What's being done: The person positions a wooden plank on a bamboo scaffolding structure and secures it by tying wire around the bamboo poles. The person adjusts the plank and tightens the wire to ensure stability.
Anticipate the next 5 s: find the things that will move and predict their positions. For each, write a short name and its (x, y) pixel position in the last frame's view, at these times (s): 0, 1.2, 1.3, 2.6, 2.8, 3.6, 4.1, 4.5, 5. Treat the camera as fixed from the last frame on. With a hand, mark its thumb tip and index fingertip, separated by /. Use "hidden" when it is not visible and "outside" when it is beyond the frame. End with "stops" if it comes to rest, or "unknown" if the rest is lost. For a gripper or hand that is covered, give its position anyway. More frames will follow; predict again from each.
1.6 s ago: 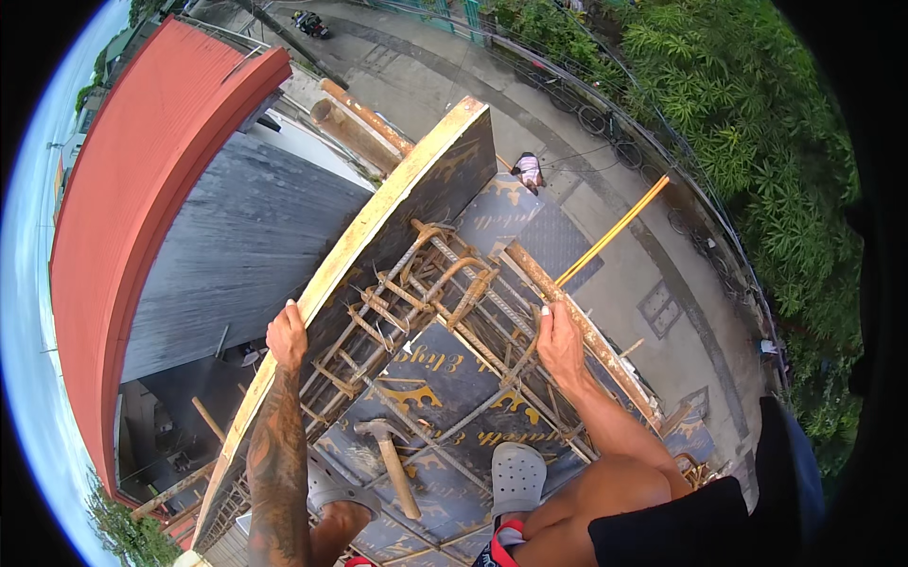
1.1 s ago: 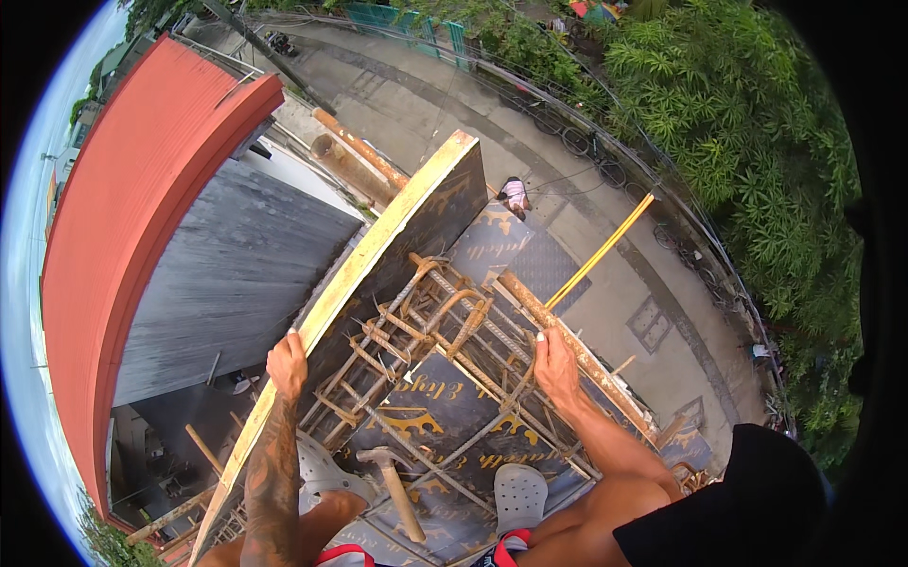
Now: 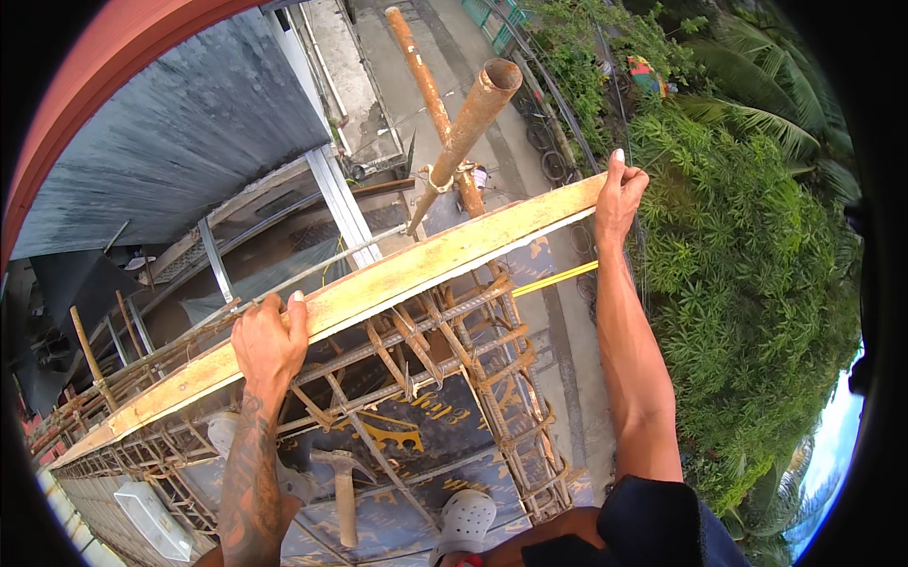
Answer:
wood-framed plywood panel: (383, 281) (381, 277) (384, 277) (434, 250) (412, 262) (392, 287) (369, 286) (381, 281) (400, 279)
thin metal tie wire: hidden (653, 151) (652, 145) (654, 134) (654, 132) (656, 143) (648, 143) (651, 142) (656, 135)
left hand: (296, 297)/(280, 314) (303, 316)/(288, 327) (301, 317)/(287, 328) (266, 291)/(255, 290) (273, 288)/(264, 300) (294, 297)/(282, 316) (302, 308)/(289, 323) (298, 304)/(289, 320) (287, 292)/(278, 310)

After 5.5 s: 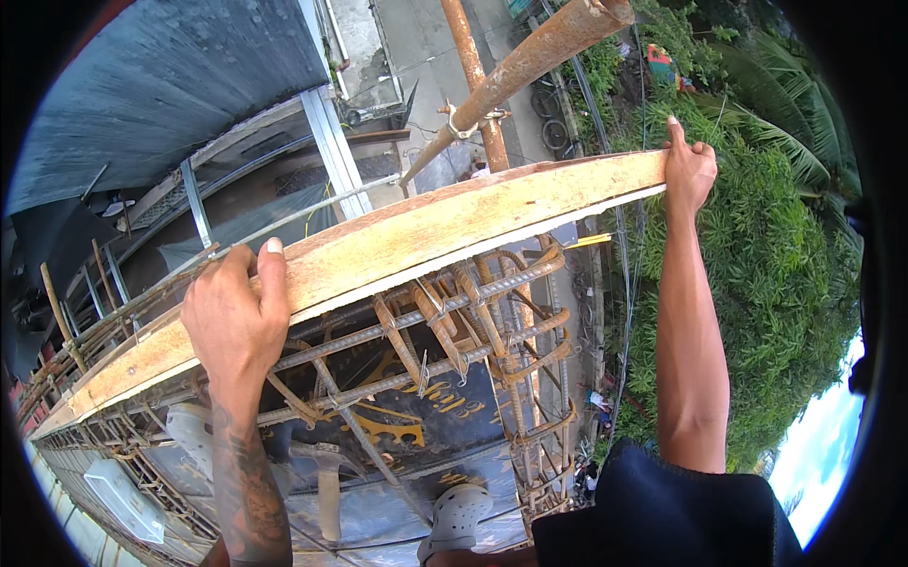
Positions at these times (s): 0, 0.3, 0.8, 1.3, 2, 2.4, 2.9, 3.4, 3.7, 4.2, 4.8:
wood-framed plywood panel: (383, 244) (377, 248) (334, 260) (363, 227) (339, 225) (371, 207) (419, 221) (440, 227) (463, 212) (458, 164) (446, 140)
thin metal tie wire: (717, 120) (710, 113) (780, 150) (624, 367) (655, 351) (630, 361) (558, 192) (517, 196) (537, 217) (490, 203) (466, 185)
left hand: (269, 241)/(253, 269) (271, 241)/(253, 269) (282, 234)/(261, 265) (272, 220)/(252, 245) (275, 213)/(249, 230) (267, 212)/(247, 227) (484, 143)/(500, 110) (491, 180)/(479, 153) (490, 178)/(469, 154) (461, 126)/(429, 112) (430, 87)/(426, 97)
right hand: (667, 116)/(683, 145) (668, 115)/(682, 141) (742, 146)/(740, 169) (635, 386)/(630, 380) (658, 369)/(653, 358) (634, 376)/(626, 363) (565, 211)/(555, 204) (527, 217)/(514, 203) (544, 254)/(532, 242) (511, 259)/(485, 255) (488, 257)/(480, 255)

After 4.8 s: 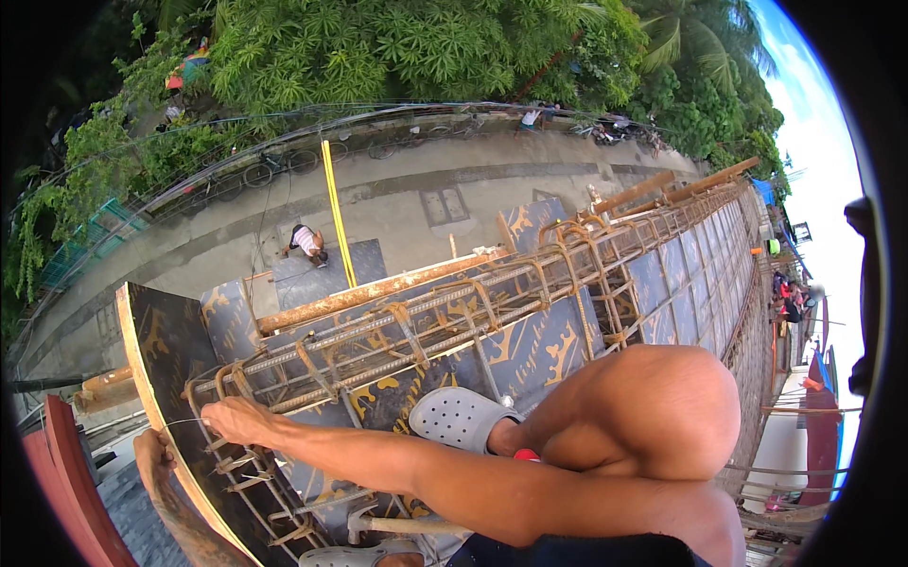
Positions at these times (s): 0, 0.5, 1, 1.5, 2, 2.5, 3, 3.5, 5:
wood-framed plywood panel: (177, 418) (175, 430) (187, 441) (189, 441) (188, 446) (182, 428) (182, 436) stops
thin metal tie wire: (187, 420) (180, 411) (173, 396) (177, 403) (176, 402) (180, 409) (181, 408) (185, 415) (177, 407)
right hand: (210, 420)/(213, 420) (204, 406)/(209, 407) (187, 383)/(193, 385) (188, 393)/(210, 388) (187, 393)/(205, 389) (193, 399)/(214, 394) (194, 399)/(214, 392) (201, 409)/(222, 407) (191, 398)/(210, 392)

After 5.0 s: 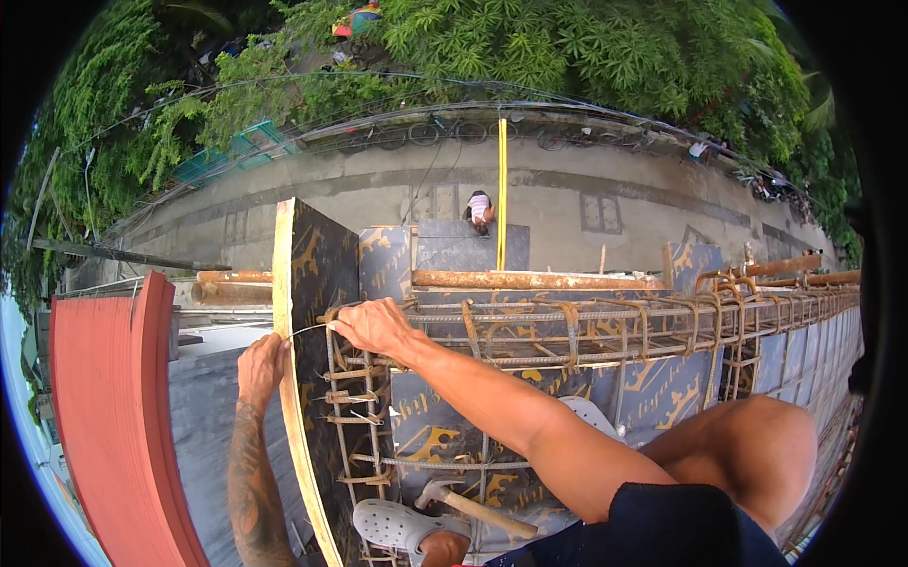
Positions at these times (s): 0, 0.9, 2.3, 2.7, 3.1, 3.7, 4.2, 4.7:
wood-framed plywood panel: (301, 354) (290, 367) (277, 386) (282, 384) (283, 376) (283, 357) (293, 344) (281, 374)
thin metal tie wire: (309, 327) (314, 330) (310, 314) (316, 315) (317, 326) (324, 333) (339, 327) (375, 319)
left hand: (285, 342)/(275, 348) (283, 347)/(278, 342) (295, 355)/(282, 342) (295, 353)/(282, 344) (298, 349)/(285, 345) (290, 333)/(287, 344) (285, 329)/(284, 338) (374, 325)/(365, 315)
right hand: (330, 325)/(351, 325) (338, 326)/(360, 326) (332, 301)/(349, 295) (335, 306)/(354, 308) (343, 325)/(363, 338) (356, 344)/(373, 357) (394, 339)/(387, 340) (405, 318)/(389, 317)

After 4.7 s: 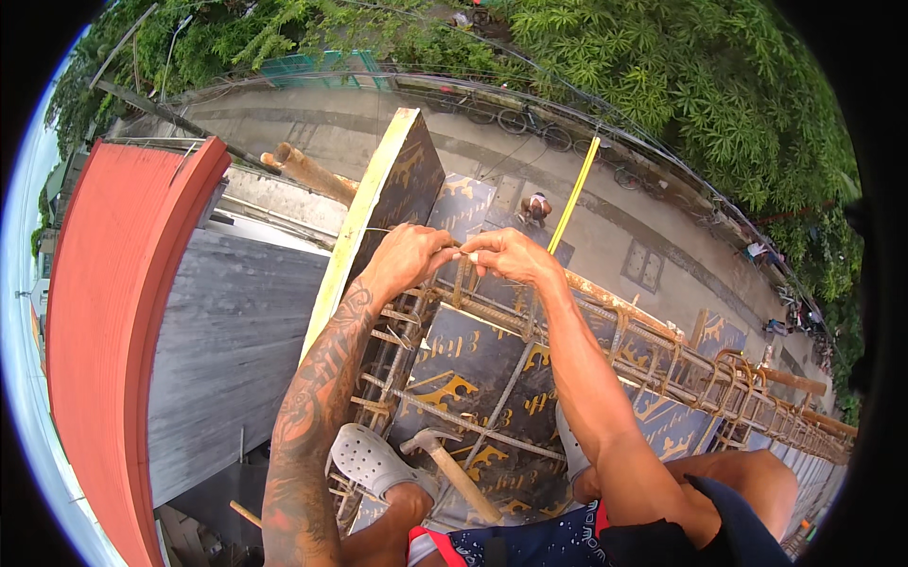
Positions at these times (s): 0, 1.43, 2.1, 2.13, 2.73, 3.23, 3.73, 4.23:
thin metal tie wire: (451, 248) (370, 249) (378, 263) (379, 263) (373, 272) (373, 271) (368, 279) (368, 280)
left hand: (451, 252)/(445, 240) (416, 280)/(425, 270) (440, 274)/(433, 276) (441, 276)/(431, 279) (436, 272)/(430, 274) (440, 272)/(434, 266) stops
right hand: (478, 260)/(462, 254) (468, 293)/(460, 283) (460, 298)/(453, 288) (460, 298)/(454, 287) (471, 295)/(473, 290) (469, 294)/(463, 280) (471, 286)/(473, 281) (474, 289)/(468, 266)

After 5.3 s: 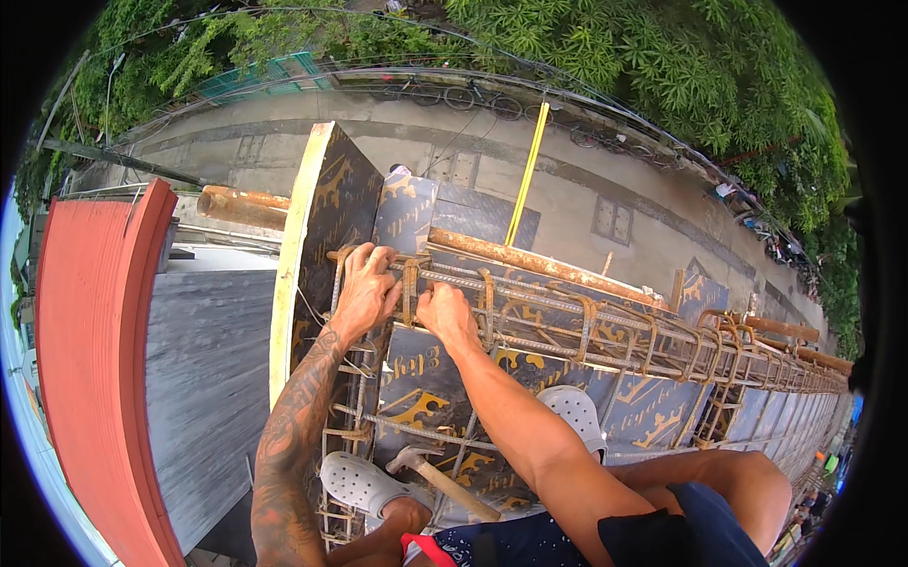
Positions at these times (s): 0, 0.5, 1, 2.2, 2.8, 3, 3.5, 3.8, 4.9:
wood-framed plywood panel: (302, 276) (302, 276) (302, 276) (302, 276) (302, 276) (291, 317) (299, 318) (297, 324) (295, 299)
thin metal tie wire: (315, 313) (320, 308) (320, 312) (378, 313) (373, 294) (354, 287) (356, 288) (358, 290) (378, 289)
left hand: (397, 288)/(388, 288) (405, 294)/(394, 298) (398, 303)/(387, 301) (349, 285)/(357, 284) (358, 282)/(361, 261) (313, 268)/(254, 241) (333, 279)/(286, 260) (335, 280)/(287, 264) (369, 295)/(359, 287)
right hand: (427, 295)/(432, 294) (428, 292)/(436, 292) (394, 291)/(392, 285) (396, 305)/(393, 312) (390, 267)/(389, 289) (389, 271)/(392, 294) (387, 293)/(397, 315) (389, 299)/(403, 320) (392, 290)/(409, 314)

